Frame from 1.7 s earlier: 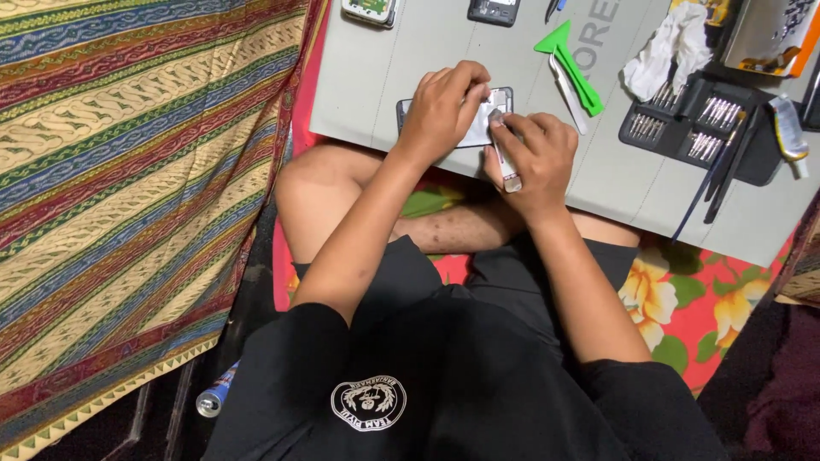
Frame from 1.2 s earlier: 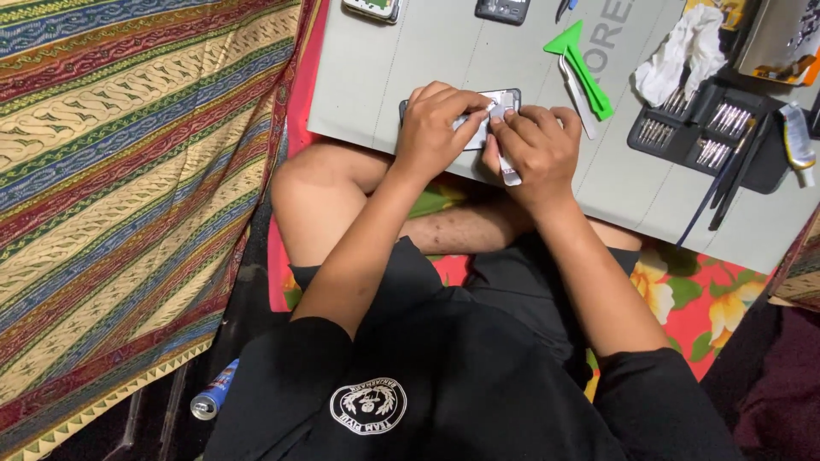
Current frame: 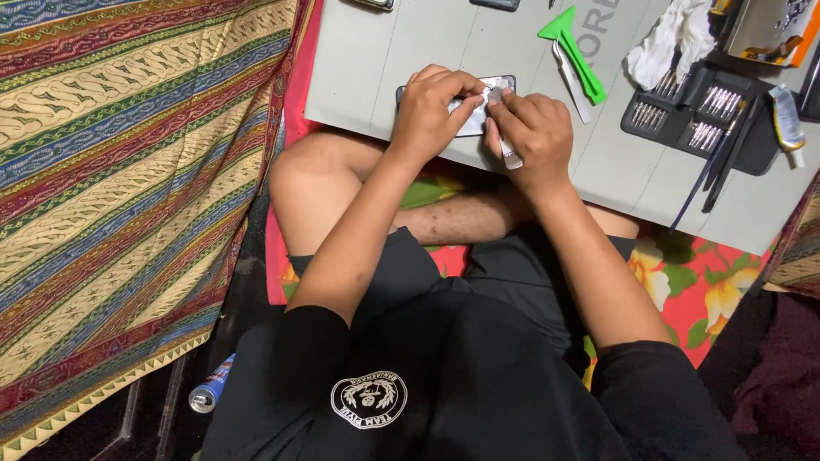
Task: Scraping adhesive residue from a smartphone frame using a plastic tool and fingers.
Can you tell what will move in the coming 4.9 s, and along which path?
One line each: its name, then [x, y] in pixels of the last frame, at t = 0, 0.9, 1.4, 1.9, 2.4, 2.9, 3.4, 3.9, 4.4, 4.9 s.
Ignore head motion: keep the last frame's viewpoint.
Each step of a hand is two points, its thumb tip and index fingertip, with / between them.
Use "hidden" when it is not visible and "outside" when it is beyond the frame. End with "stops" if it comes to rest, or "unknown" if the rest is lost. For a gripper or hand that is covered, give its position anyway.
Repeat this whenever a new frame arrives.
scraper blade with labelled handle: [504, 132] [516, 132] [511, 128] [513, 129] [511, 129] [511, 124] stops

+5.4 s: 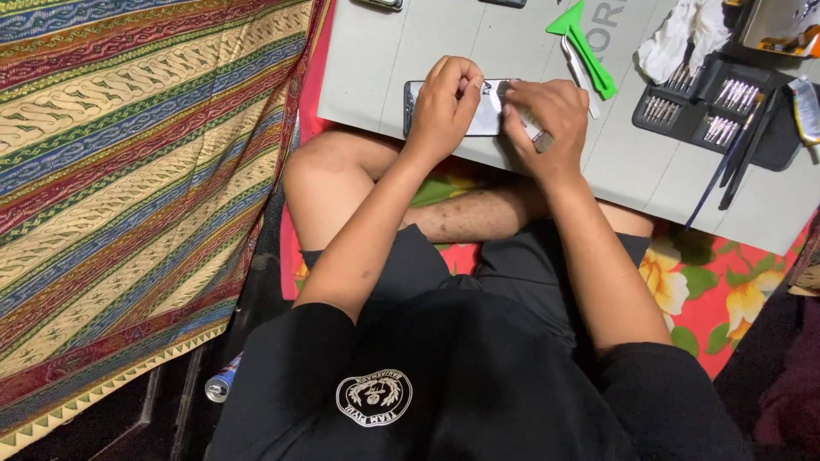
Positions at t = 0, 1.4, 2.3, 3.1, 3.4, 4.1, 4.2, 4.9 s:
left hand: [475, 83]/[476, 83] [467, 79]/[469, 81] [466, 87]/[471, 82] [469, 112]/[471, 101] [485, 144]/[490, 127] outside [441, 14]/outside [435, 122]/[410, 108]

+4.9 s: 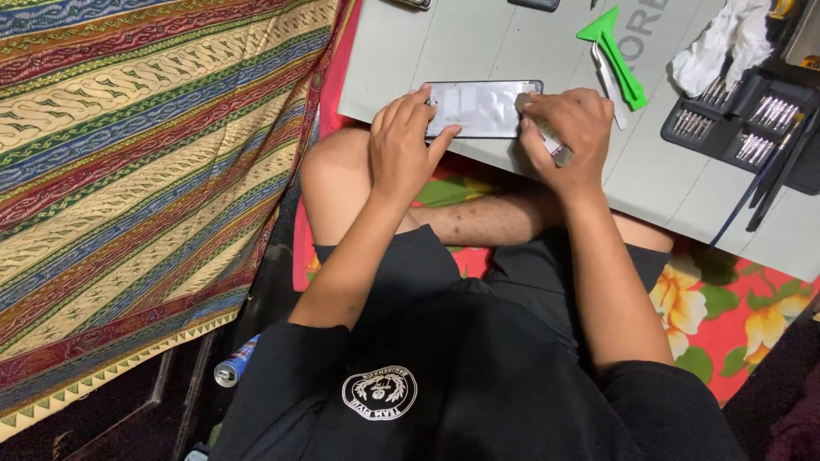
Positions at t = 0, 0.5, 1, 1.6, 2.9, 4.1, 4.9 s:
scraper blade with labelled handle: [545, 131] [544, 129] [552, 131] [551, 139] [550, 126] [551, 98] [548, 108]
left hand: [456, 126]/[433, 111] [477, 131]/[476, 104] [510, 127]/[510, 80] [501, 117]/[513, 81] [492, 141]/[511, 82] [509, 142]/[510, 79] [512, 140]/[507, 90]
right hand: [525, 124]/[525, 109] [527, 123]/[526, 110] [532, 125]/[533, 110] [529, 136]/[529, 126] [547, 147]/[548, 113] [546, 107]/[547, 87] [545, 117]/[551, 105]

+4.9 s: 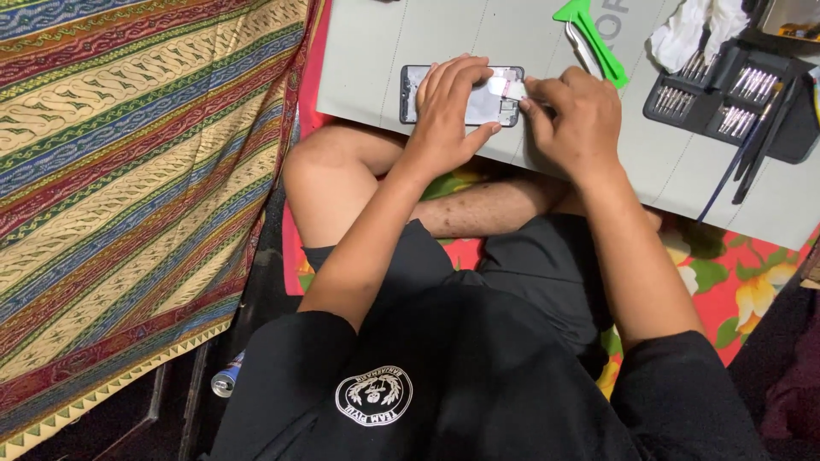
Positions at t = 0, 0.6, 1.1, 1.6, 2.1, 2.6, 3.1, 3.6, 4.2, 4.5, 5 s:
smartphone frame: [461, 95] [459, 95] [462, 95] [474, 107] stops
scraper blade with labelled handle: [530, 91] [519, 96] [532, 86] [579, 61] [577, 76] [577, 76] [550, 93] [541, 98] [536, 111] [530, 123] [531, 120]
left hand: [496, 126]/[487, 75] [496, 127]/[484, 80] [494, 135]/[484, 98] [507, 140]/[507, 82] [519, 122]/[516, 67] [519, 110]/[514, 85] [497, 113]/[501, 65] [499, 103]/[516, 69] [495, 95]/[504, 91] [488, 93]/[498, 87] [483, 92]/[494, 85]
right hand: [528, 99]/[533, 87] [520, 105]/[525, 94] [528, 90]/[537, 83] [570, 75]/[584, 58] [573, 88]/[587, 71] [572, 88]/[587, 71] [550, 106]/[551, 87] [551, 104]/[544, 90] [548, 117]/[544, 103] [546, 127]/[543, 115] [540, 128]/[540, 116]

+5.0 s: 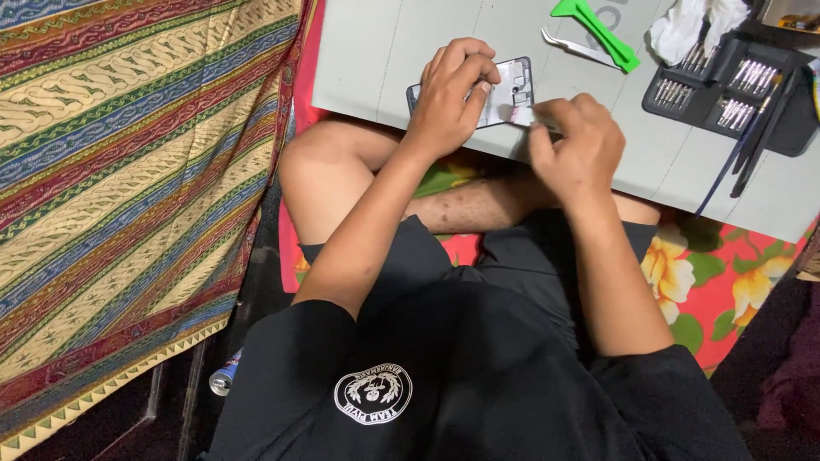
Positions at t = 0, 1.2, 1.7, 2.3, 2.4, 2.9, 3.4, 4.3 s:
smartphone frame: [470, 99] [477, 88] [471, 71] [476, 69] stops
scraper blade with labelled handle: [530, 117] [538, 87] [523, 91] [522, 81] [520, 78] [520, 75] [505, 74] [504, 71]
translucent plastic film: [480, 99] [483, 89] [468, 77] [454, 70] [452, 68] [439, 66] [440, 71] [429, 68]
left hand: [482, 89]/[493, 82] [500, 86]/[520, 53] [500, 93]/[490, 68] [446, 87]/[448, 83] [443, 84]/[446, 82] [418, 79]/[426, 75] [416, 68]/[423, 65] [380, 57]/[396, 52]
right hand: [540, 125]/[539, 113] [522, 88]/[536, 77] [514, 90]/[526, 92] [514, 81]/[526, 78] [513, 79]/[525, 77] [513, 76]/[523, 75] [500, 71]/[512, 67] [497, 73]/[513, 67]

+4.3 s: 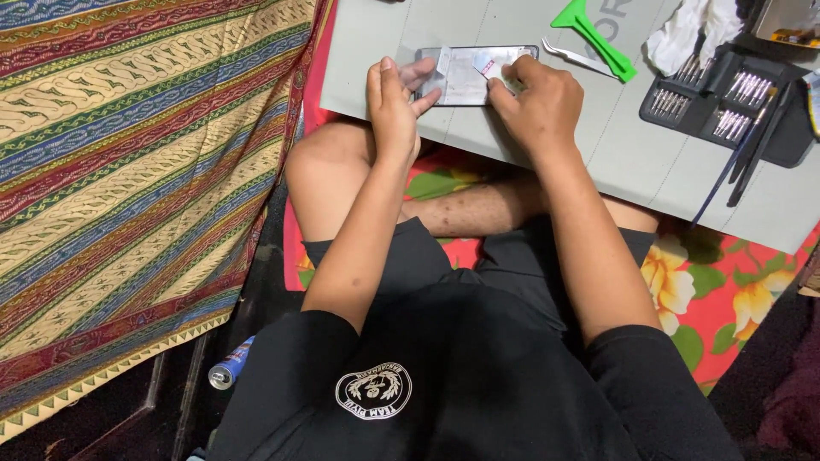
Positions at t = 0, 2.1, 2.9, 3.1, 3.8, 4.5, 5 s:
smartphone frame: [477, 76] [477, 76] [493, 83] [497, 98] stops
scraper blade with labelled handle: [504, 81] [531, 64] [549, 55] [560, 52] [502, 162] [497, 158] [495, 155]
left hand: [385, 64]/[401, 60] outside [480, 128]/[462, 90] [467, 130]/[467, 104] [481, 154]/[485, 82] stops
right hand: [497, 82]/[512, 76] [526, 73]/[539, 57] [544, 63]/[554, 44] [554, 66]/[568, 34] [495, 148]/[496, 134] [491, 146]/[493, 131] [489, 143]/[491, 129]

